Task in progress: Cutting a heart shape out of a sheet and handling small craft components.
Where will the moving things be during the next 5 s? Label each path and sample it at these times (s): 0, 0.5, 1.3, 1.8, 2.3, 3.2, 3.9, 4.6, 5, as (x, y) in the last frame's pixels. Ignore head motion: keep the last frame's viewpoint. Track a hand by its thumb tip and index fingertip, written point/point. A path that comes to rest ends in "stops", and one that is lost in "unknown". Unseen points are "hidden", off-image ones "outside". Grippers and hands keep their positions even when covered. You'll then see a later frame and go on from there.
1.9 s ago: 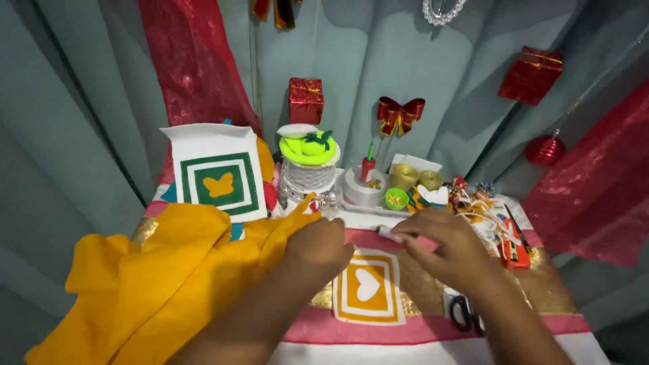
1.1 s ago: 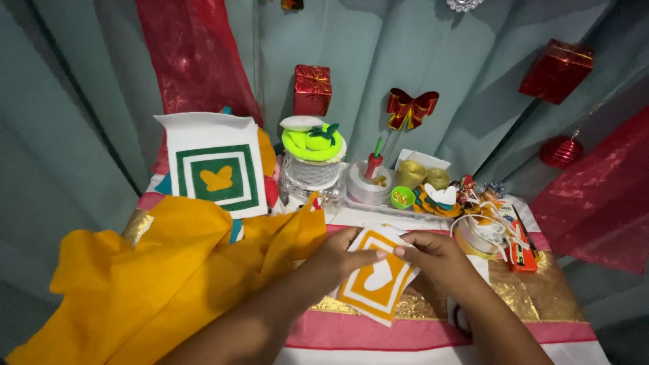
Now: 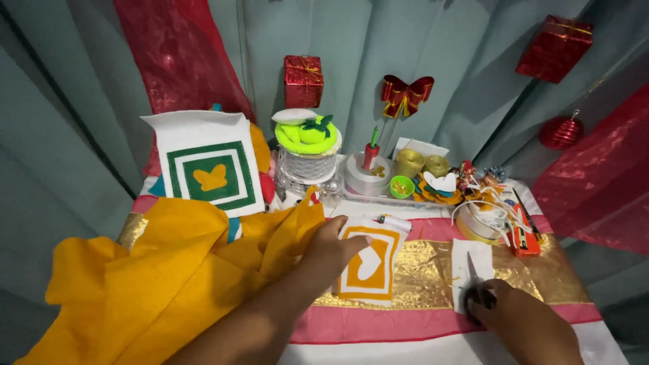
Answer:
yellow and white felt square with heart: (370, 263) (378, 265) (381, 267) (389, 269) (387, 269) (386, 264) (387, 272) (382, 264) (385, 266)
black-handled scissors: (476, 287) (440, 290) (412, 275) (418, 273) (411, 279) (455, 271) (443, 289) stops
left hand: (369, 235)/(342, 217) (377, 238)/(372, 240) (382, 239)/(371, 249) (387, 245)/(378, 251) (385, 242)/(379, 250) (381, 240)/(382, 241) (385, 242)/(354, 226) (372, 238)/(373, 235) (384, 242)/(382, 229)
right hand: (469, 299)/(480, 294) (446, 309)/(442, 273) (417, 306)/(419, 267) (422, 300)/(423, 266) (415, 308)/(415, 270) (454, 289)/(460, 255) (451, 254)/(446, 239) (406, 218)/(403, 215) (406, 222)/(383, 218)

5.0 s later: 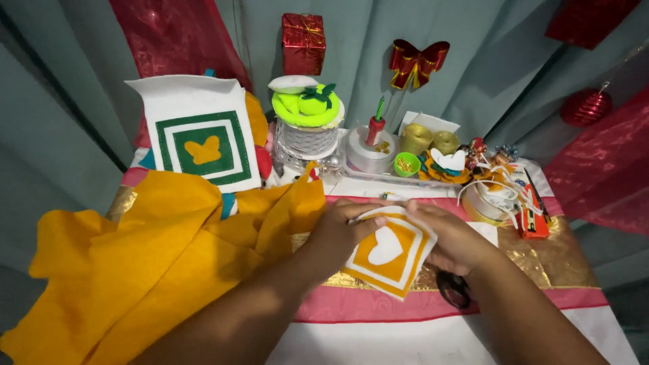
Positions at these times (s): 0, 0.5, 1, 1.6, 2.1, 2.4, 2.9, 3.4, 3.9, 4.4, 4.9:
yellow and white felt square with heart: (387, 248) (389, 225) (385, 264) (394, 272) (396, 265) (390, 265) (378, 264) (379, 273) (380, 275) (372, 276) (374, 279)
black-handled scissors: (452, 285) (452, 285) (452, 285) (452, 285) (452, 285) (452, 285) (445, 276) (476, 283) (545, 259) (540, 243) (460, 267)
needle with white thread: hidden (389, 208) (455, 200) (448, 183) (463, 184) (473, 177) hidden hidden hidden hidden hidden
left hand: (387, 224)/(385, 209) (376, 232)/(388, 208) (384, 238)/(392, 223) (398, 248)/(398, 238) (397, 246)/(395, 237) (387, 244)/(392, 234) (381, 241)/(383, 218) (369, 250)/(383, 252) (372, 250)/(391, 258) (367, 250)/(401, 254) (373, 252)/(410, 233)
right hand: (411, 202)/(386, 198) (404, 225)/(399, 208) (457, 179)/(456, 164) (467, 180)/(460, 170) (492, 176)/(490, 164) (493, 173)/(489, 170) (462, 264)/(446, 248) (481, 300)/(469, 266) (545, 269)/(546, 244) (535, 250)/(532, 230) (478, 275)/(446, 256)

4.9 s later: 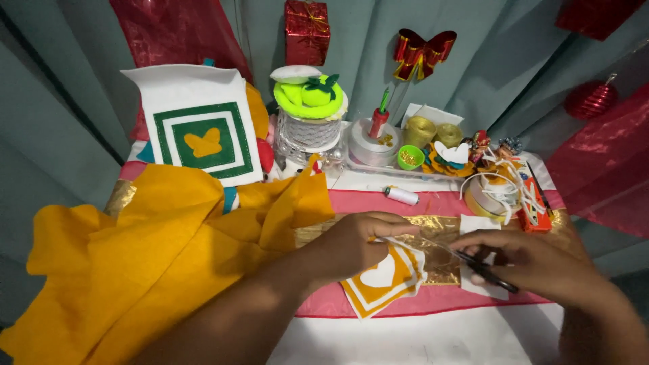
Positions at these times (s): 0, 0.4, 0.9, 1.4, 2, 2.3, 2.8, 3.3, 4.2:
yellow and white felt square with heart: (381, 274) (380, 272) (379, 260) (382, 249) (383, 260) stops
black-handled scissors: (469, 262) (447, 260) (435, 240) hidden hidden hidden (451, 252) stops
left hand: (380, 247)/(418, 228) (382, 248)/(417, 219) (391, 218)/(367, 230) (381, 215)/(377, 191) (381, 233)/(387, 189) (380, 229)/(382, 187) (386, 232)/(390, 194) (384, 229)/(388, 191) (391, 228)/(382, 222)
right hand: (484, 269)/(452, 251) (459, 263)/(430, 242) (448, 250)/(433, 232) (391, 222)/(388, 213) (392, 227)/(392, 219) (398, 222)/(401, 213) (406, 233)/(399, 230) (397, 232)/(395, 225) (397, 226)/(398, 224)

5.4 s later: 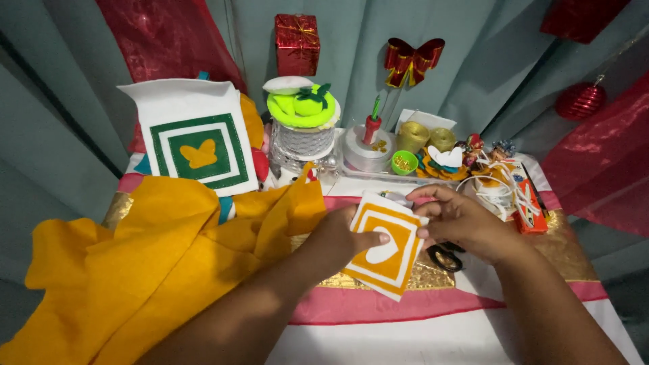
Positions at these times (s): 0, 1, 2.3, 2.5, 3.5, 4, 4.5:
yellow and white felt square with heart: (384, 245) (383, 234) (388, 210) (389, 212) (394, 220) (393, 226) (390, 221)
left hand: (388, 240)/(381, 226) (356, 192)/(371, 210) (360, 201)/(370, 201) (363, 200)/(375, 204) (358, 198)/(370, 192) (370, 213)/(378, 214) (363, 204)/(369, 217)
right hand: (419, 232)/(410, 197) (418, 194)/(414, 197) (411, 207)/(420, 192) (412, 209)/(423, 189) (405, 212)/(401, 203) (405, 217)/(397, 196) (402, 211)/(406, 201)

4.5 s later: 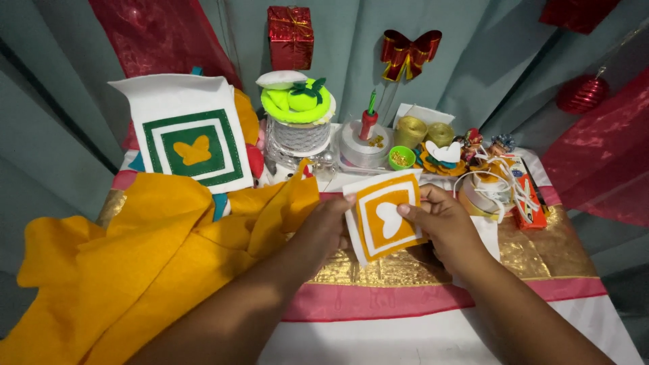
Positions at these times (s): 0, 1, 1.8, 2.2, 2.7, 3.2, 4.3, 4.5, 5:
yellow and white felt square with heart: (386, 218) (384, 231) (378, 252) (376, 250) (379, 263) (380, 261) (386, 259) (390, 255) (380, 268)
left hand: (358, 201)/(364, 214) (376, 223)/(378, 216) (380, 223)/(373, 228) (380, 220)/(375, 225) (381, 234)/(352, 241) (382, 226)/(349, 235) (385, 228)/(350, 237) (384, 224)/(360, 238) (386, 237)/(380, 242)
right hand: (398, 208)/(403, 198) (402, 211)/(405, 188) (396, 212)/(392, 219) (394, 224)/(386, 217) (385, 226)/(386, 222) (390, 227)/(391, 221) (402, 224)/(403, 220) (410, 215)/(405, 218) (418, 211)/(417, 216)

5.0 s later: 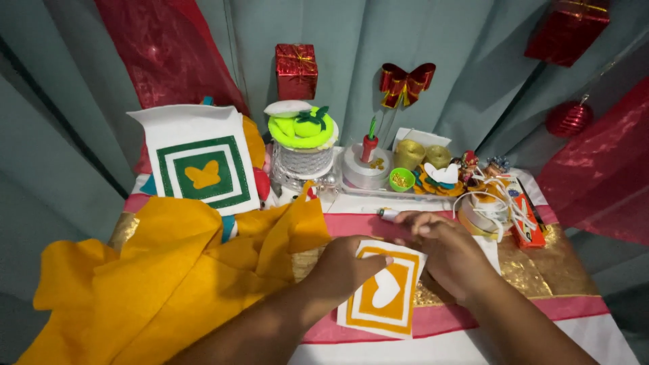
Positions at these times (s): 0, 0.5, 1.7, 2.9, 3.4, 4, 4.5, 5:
needle with white thread: hidden (419, 237) (397, 242) (399, 254) (414, 248) (433, 230) (427, 248) (443, 248)
left hand: (390, 257)/(384, 262) (380, 252)/(378, 245) (392, 254)/(388, 235) (396, 264)/(388, 221) (394, 261)/(387, 221) (390, 262)/(391, 231) (392, 253)/(392, 243) (377, 244)/(375, 241)
right hand: (419, 232)/(419, 236) (428, 241)/(425, 236) (396, 256)/(397, 246) (398, 255)/(402, 251) (413, 247)/(412, 248) (456, 216)/(458, 224) (421, 253)/(426, 263) (450, 263)/(445, 251)

